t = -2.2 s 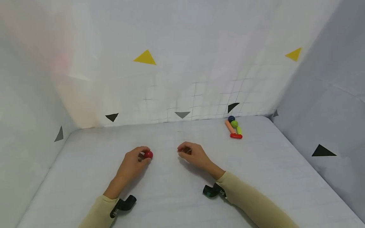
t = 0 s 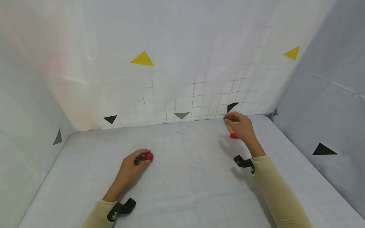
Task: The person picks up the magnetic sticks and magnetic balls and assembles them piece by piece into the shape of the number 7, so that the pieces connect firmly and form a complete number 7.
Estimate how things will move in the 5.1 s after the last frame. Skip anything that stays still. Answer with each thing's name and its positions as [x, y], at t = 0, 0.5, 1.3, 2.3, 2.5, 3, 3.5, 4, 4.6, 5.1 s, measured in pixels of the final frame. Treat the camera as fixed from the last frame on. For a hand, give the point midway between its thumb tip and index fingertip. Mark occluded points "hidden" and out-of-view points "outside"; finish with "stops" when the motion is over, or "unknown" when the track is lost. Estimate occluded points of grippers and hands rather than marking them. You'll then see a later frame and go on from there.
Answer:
yellow-green magnetic stick: hidden hidden [239, 129] [241, 127] [241, 126] [240, 123] [237, 122] [229, 120] [223, 120] [212, 125]
right hand: [229, 119] [236, 120] [243, 129] [246, 128] [246, 127] [245, 124] [241, 122] [234, 120] [228, 119] [216, 125]

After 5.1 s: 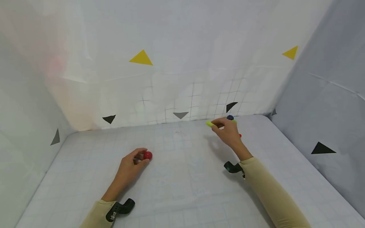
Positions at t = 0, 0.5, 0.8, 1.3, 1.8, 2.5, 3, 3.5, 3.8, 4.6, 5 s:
yellow-green magnetic stick: [212, 125] [200, 131] [194, 134] [178, 142] [168, 147] [163, 151] stops
right hand: [216, 125] [205, 131] [197, 134] [182, 142] [172, 148] [167, 151] stops

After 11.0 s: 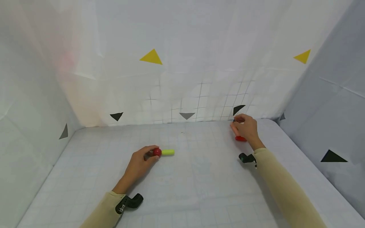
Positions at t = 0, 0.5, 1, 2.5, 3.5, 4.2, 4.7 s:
green magnetic ball: [240, 126] [240, 126] [242, 125] [238, 123] [225, 125] [214, 129] [208, 133]
right hand: [239, 120] [243, 123] [244, 126] [240, 123] [228, 125] [218, 130] [210, 134]

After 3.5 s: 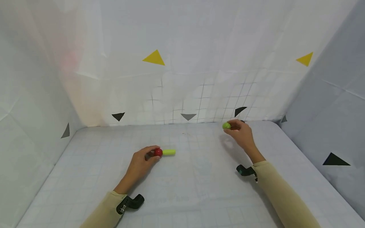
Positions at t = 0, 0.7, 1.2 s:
green magnetic ball: [226, 126] [216, 130] [209, 135]
right hand: [229, 126] [219, 131] [211, 135]

